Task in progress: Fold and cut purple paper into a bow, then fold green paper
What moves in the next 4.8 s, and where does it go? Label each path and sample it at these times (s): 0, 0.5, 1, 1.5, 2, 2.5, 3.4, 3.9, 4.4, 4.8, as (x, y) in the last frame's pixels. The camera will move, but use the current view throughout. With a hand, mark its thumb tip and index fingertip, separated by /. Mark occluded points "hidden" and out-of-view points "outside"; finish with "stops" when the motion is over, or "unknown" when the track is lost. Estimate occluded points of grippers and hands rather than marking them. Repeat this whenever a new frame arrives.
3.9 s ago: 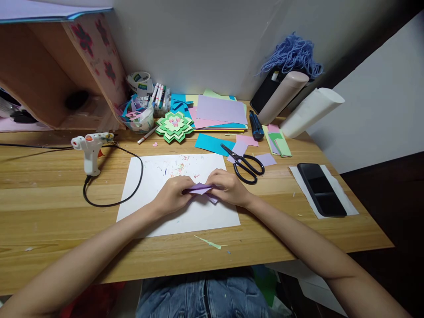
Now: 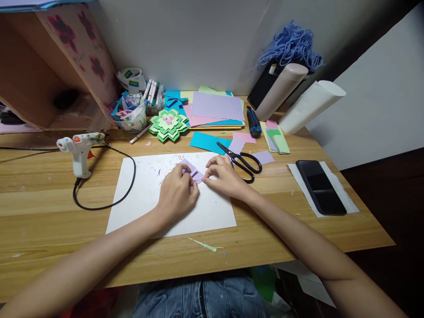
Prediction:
folded purple paper: (190, 171) (192, 172) (191, 173) (185, 173) (186, 177) (189, 186) (184, 188) (181, 185) (181, 182) (176, 178)
left hand: (195, 182)/(192, 184) (191, 182)/(194, 179) (190, 183)/(195, 180) (191, 181)/(175, 153) (187, 181)/(190, 173) (179, 189)/(187, 195) (175, 192)/(175, 194) (170, 191)/(172, 190) (166, 193)/(170, 194) (170, 193)/(171, 194)
right hand: (203, 179)/(206, 181) (208, 176)/(210, 177) (207, 183)/(205, 187) (205, 182)/(198, 179) (202, 174)/(195, 170) (195, 190)/(197, 186) (188, 200)/(183, 203) (188, 198)/(182, 202) (186, 195)/(183, 200) (182, 191)/(180, 193)

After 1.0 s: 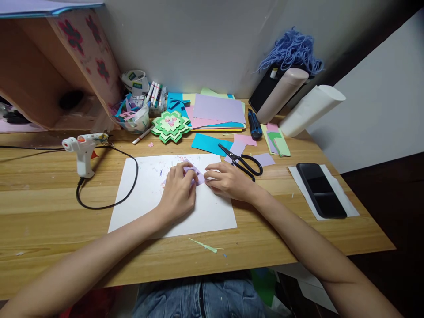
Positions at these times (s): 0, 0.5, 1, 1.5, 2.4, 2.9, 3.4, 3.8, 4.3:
folded purple paper: (192, 174) (186, 174) (188, 178) (191, 187) (185, 188) (183, 185) (182, 183) (178, 178) (177, 180)
left hand: (192, 184)/(196, 181) (192, 182)/(177, 154) (189, 181)/(191, 174) (181, 189)/(189, 196) (176, 193)/(176, 194) (171, 192)/(174, 191) (167, 194)/(171, 194) (172, 194)/(172, 195) (173, 194)/(173, 195)
right hand: (208, 184)/(207, 188) (206, 183)/(200, 180) (204, 175)/(197, 171) (197, 191)/(199, 187) (189, 201)/(184, 203) (189, 199)/(184, 202) (187, 196)/(184, 200) (184, 192)/(182, 193) (181, 190)/(182, 193)

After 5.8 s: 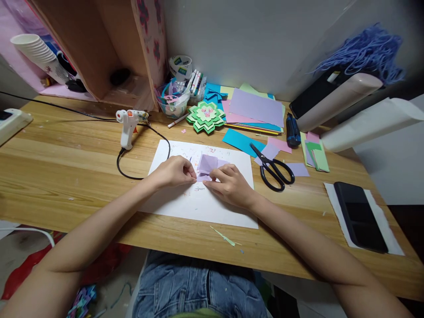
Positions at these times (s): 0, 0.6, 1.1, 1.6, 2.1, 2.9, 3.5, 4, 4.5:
folded purple paper: (208, 168) (205, 164) (206, 159) (204, 164) stops
left hand: (194, 181)/(194, 180) (188, 172)/(191, 170) (213, 181)/(218, 177) (215, 183)/(210, 184) (212, 181)/(208, 184) (212, 173)/(211, 174) (211, 174)/(211, 173) (211, 183)/(211, 183) (204, 187)/(212, 184)
right hand: (211, 183)/(205, 187) (237, 179)/(229, 177) (230, 172)/(220, 164) (224, 180)/(219, 176) (224, 177)/(219, 178) (219, 173)/(223, 175) (220, 173)/(224, 173) (226, 180)/(219, 181) (223, 167)/(220, 157)

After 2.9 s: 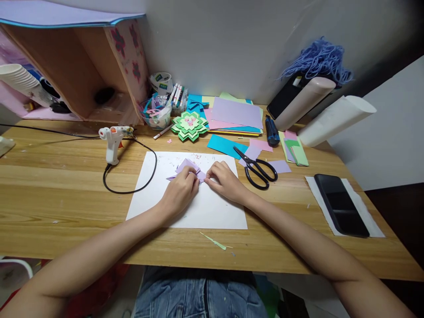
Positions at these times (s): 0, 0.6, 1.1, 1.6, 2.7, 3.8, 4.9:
left hand: (198, 179)/(197, 181) (197, 180)/(198, 180) (198, 190)/(199, 189) (192, 195)/(200, 191) (195, 181)/(190, 183) (183, 185)/(186, 186) (187, 187)/(186, 186)
right hand: (206, 179)/(209, 180) (206, 179)/(210, 178) (212, 185)/(206, 187) (208, 173)/(205, 163) (202, 176)/(202, 163) (201, 192)/(195, 194) (193, 184)/(196, 185)

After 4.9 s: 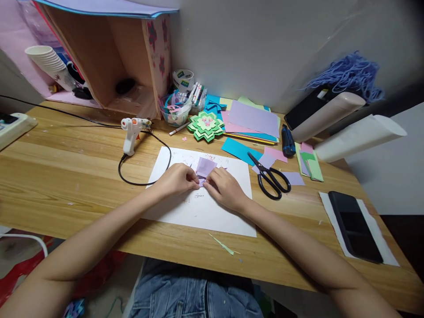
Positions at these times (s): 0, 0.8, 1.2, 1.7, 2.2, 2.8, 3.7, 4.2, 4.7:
left hand: (199, 186)/(198, 185) (196, 186)/(196, 185) (195, 185)/(196, 185) (200, 183)/(196, 183) (201, 184)/(195, 183) (200, 185)/(194, 184) (196, 186)/(196, 183) (194, 177)/(197, 174) (208, 179)/(210, 168)
right hand: (206, 183)/(208, 185) (206, 182)/(207, 184) (205, 182)/(208, 184) (205, 183)/(209, 184) (209, 185)/(208, 186) (211, 190)/(205, 185) (215, 186)/(209, 181) (222, 178)/(220, 177) (220, 180)/(216, 179)

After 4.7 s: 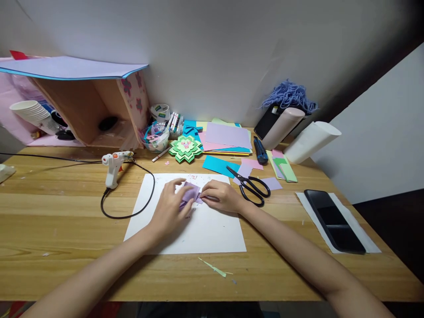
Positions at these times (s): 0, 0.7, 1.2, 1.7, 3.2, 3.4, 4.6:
folded purple paper: (192, 193) (194, 196) (194, 199) (194, 202) (217, 169) (219, 171) (212, 170)
left hand: (191, 200)/(192, 189) (191, 196)/(190, 196) (190, 194)/(190, 195) (192, 195)/(190, 198) (223, 176)/(226, 180) (220, 173)/(222, 181) (212, 173)/(211, 178)
right hand: (204, 199)/(200, 199) (198, 193)/(199, 193) (199, 193)/(197, 196) (198, 194)/(198, 198) (223, 173)/(225, 177) (224, 178)/(226, 183) (249, 187)/(248, 178)

